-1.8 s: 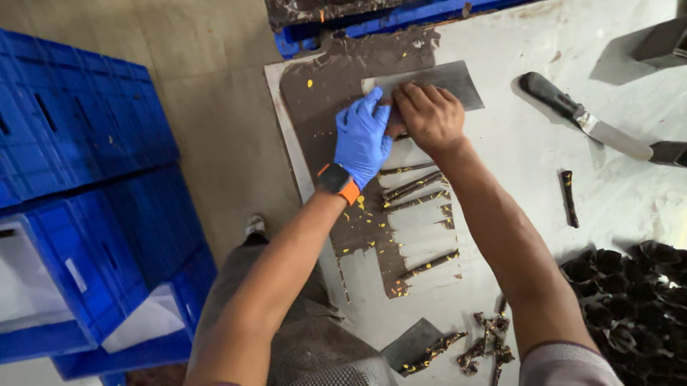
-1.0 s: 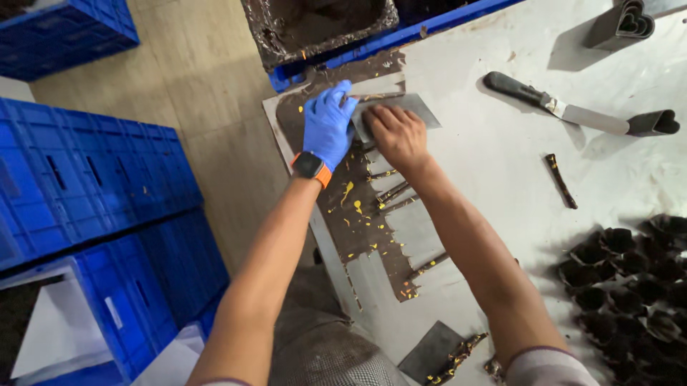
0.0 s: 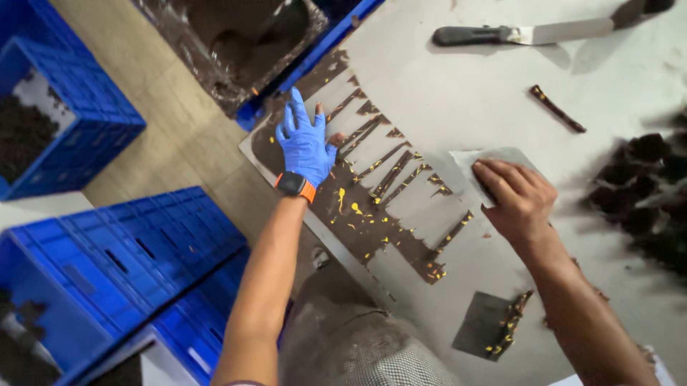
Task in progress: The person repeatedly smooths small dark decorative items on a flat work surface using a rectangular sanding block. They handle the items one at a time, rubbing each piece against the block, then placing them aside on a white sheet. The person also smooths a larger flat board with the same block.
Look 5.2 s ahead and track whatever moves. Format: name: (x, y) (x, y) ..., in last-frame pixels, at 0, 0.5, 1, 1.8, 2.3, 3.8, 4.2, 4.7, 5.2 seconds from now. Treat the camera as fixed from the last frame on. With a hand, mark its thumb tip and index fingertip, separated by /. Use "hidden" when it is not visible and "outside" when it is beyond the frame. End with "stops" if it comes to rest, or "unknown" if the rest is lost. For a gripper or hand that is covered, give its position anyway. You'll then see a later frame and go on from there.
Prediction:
rectangular metal scraper: (496, 175) (480, 265) (366, 300) (445, 350) (572, 368) (484, 338) (523, 383) stops
rectangular metal scraper: (485, 326) (485, 326) (485, 326) (485, 326) (479, 344) (431, 346) (404, 322) (456, 292) (456, 255)
left hand: (343, 133)/(321, 105) (326, 126)/(309, 114) (308, 129)/(303, 119) (383, 312)/(403, 294) (450, 319)/(455, 290) (421, 308)/(427, 299) (408, 277)/(414, 269) (320, 170)/(323, 159) (292, 140)/(294, 131)
right hand: (486, 186)/(477, 165) (475, 277)/(472, 250) (365, 321)/(374, 297) (437, 347)/(450, 339) (574, 350)/(585, 349) (473, 340)/(486, 344) (418, 313)/(432, 304) (471, 300)/(477, 299) (476, 254)/(483, 250)

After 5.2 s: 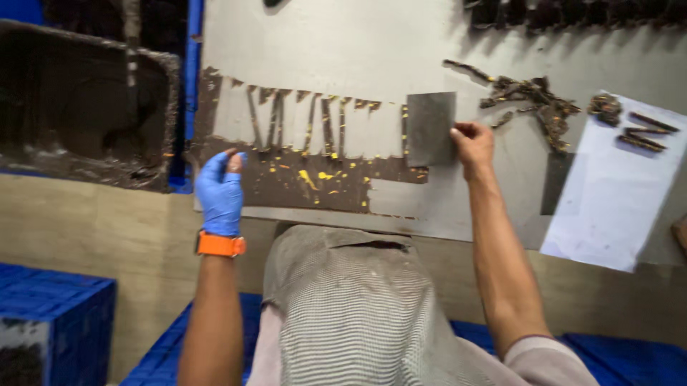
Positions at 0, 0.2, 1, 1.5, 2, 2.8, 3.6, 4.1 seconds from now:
rectangular metal scraper: (432, 129) (416, 131) (420, 131) (395, 130) (379, 126) (302, 122) (298, 125) (482, 171)
bunch of yellow-flecked chocolate sticks: (313, 125) (313, 125) (313, 125) (313, 125) (312, 126) (282, 123) (285, 125) (453, 162)
left hand: (238, 158)/(235, 151) (238, 157)/(235, 150) (231, 154)/(230, 148) (237, 134)/(233, 130) (245, 126)/(240, 123) (259, 110)/(255, 101) (264, 114)/(270, 105) (455, 154)/(452, 147)
right hand: (446, 123)/(449, 116) (432, 123)/(436, 116) (440, 127)/(444, 122) (415, 122)/(418, 116) (400, 116)/(404, 110) (323, 113)/(330, 111) (314, 120)/(316, 117) (472, 181)/(472, 179)

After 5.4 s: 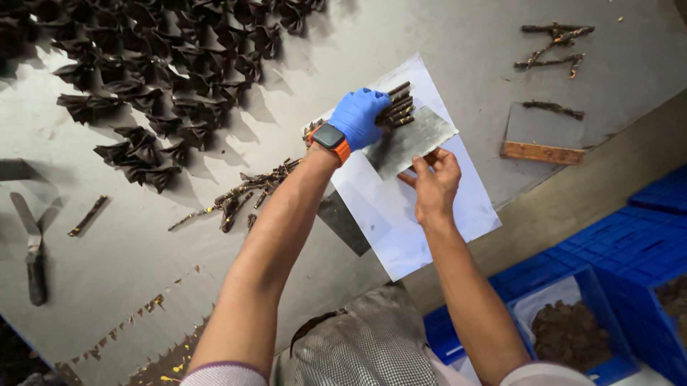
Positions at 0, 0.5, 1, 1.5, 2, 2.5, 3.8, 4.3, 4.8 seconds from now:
rectangular metal scraper: (411, 143) (448, 183) (308, 273) (279, 349) (288, 349) (262, 318) (223, 313) (253, 313) (280, 312)
thick short chocolate roll: hidden hidden hidden hidden hidden (244, 293) (204, 297) (186, 278) (165, 257)
left hand: (383, 125)/(388, 109) (306, 248)/(298, 237) (286, 300)/(284, 291) outside (290, 376)/(266, 351) (259, 331)/(242, 312) (222, 336)/(208, 313) (163, 295)/(165, 284) (257, 291)/(261, 290)
right hand: (415, 157)/(425, 148) (458, 205)/(466, 191) (315, 260)/(320, 244) (287, 351)/(270, 345) (276, 378)/(266, 353) (234, 333)/(227, 319) (195, 334)/(190, 323) unknown

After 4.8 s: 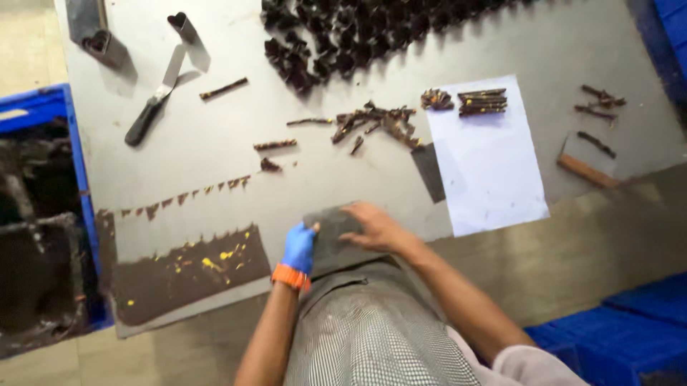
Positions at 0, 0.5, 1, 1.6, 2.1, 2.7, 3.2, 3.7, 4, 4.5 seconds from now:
rectangular metal scraper: (434, 172) (431, 178) (394, 167) (368, 164) (359, 153) stops
rectangular metal scraper: (338, 238) (339, 219) (335, 223) (344, 229) (336, 233) (265, 152) (252, 171) (155, 213) (180, 115) (276, 164)
small crumpled chocolate lump: (270, 165) (270, 165) (270, 165) (270, 165) (270, 165) (260, 152) (252, 142) (188, 170) (216, 162) (260, 147)
left hand: (319, 216)/(320, 219) (320, 214)/(319, 209) (319, 221)/(311, 211) (325, 237)/(327, 245) (324, 242)/(323, 237) (288, 242)/(274, 250) (307, 308)/(299, 312) (274, 291)/(260, 295) (283, 263)/(269, 269) (313, 182)/(284, 196)
right hand: (347, 234)/(343, 206) (433, 191)/(408, 153) (379, 164)/(373, 148) (373, 176)/(371, 176) (359, 180)/(357, 144) (272, 164)/(251, 172) (251, 183)/(246, 183) (140, 203)/(142, 202) (182, 123)/(176, 123) (284, 188)/(270, 192)

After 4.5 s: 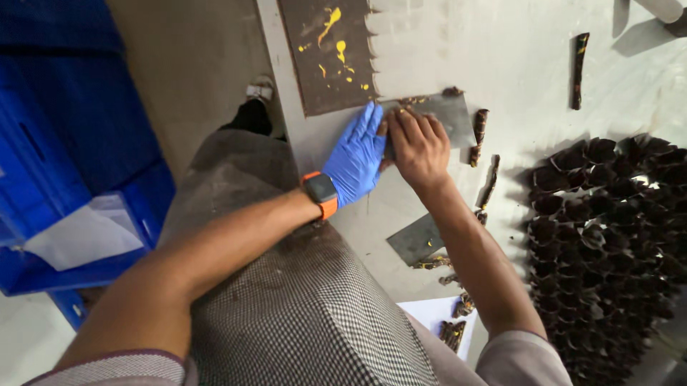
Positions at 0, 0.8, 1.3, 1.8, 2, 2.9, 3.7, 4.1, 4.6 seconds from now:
rectangular metal scraper: (419, 239) (419, 239) (419, 239) (419, 239) (419, 239) (401, 227) (393, 170) (318, 155) (343, 166)
rectangular metal scraper: (427, 123) (429, 5) (457, 13) (487, 22) (381, 129) (336, 156) (335, 155) (313, 62) (354, 135)
small crumpled chocolate lump: (452, 92) outside outside outside outside stops
left hand: (391, 162)/(380, 119) (386, 54)/outside unknown
right hand: (393, 132)/(391, 113) (392, 9)/outside unknown

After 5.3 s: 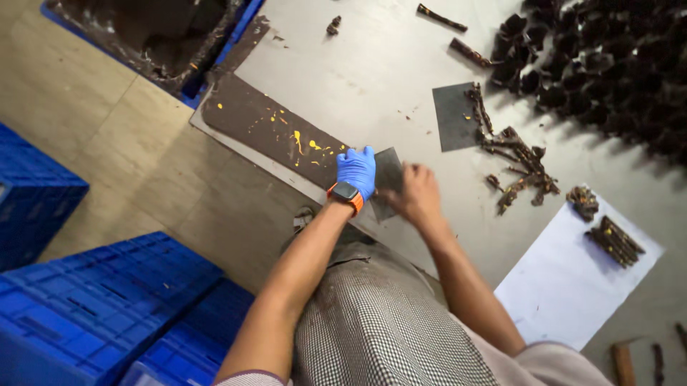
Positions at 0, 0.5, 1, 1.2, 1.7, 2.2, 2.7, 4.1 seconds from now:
rectangular metal scraper: (384, 182) (389, 199) (382, 206) (377, 191) (391, 140) (435, 103) (389, 147) (360, 166)
left hand: (377, 188)/(370, 155) (372, 185)/(364, 159) (350, 223)/(352, 207) (324, 205)/(324, 198) (330, 176)/(326, 166) (376, 202)/(374, 198) (392, 197)/(357, 186) (371, 207)/(349, 204)
right hand: (385, 194)/(406, 160) (380, 186)/(389, 162) (396, 237)/(377, 193) (382, 198)/(374, 184) (393, 154)/(387, 140) (439, 98)/(446, 81) (387, 165)/(370, 158) (354, 184)/(344, 181)

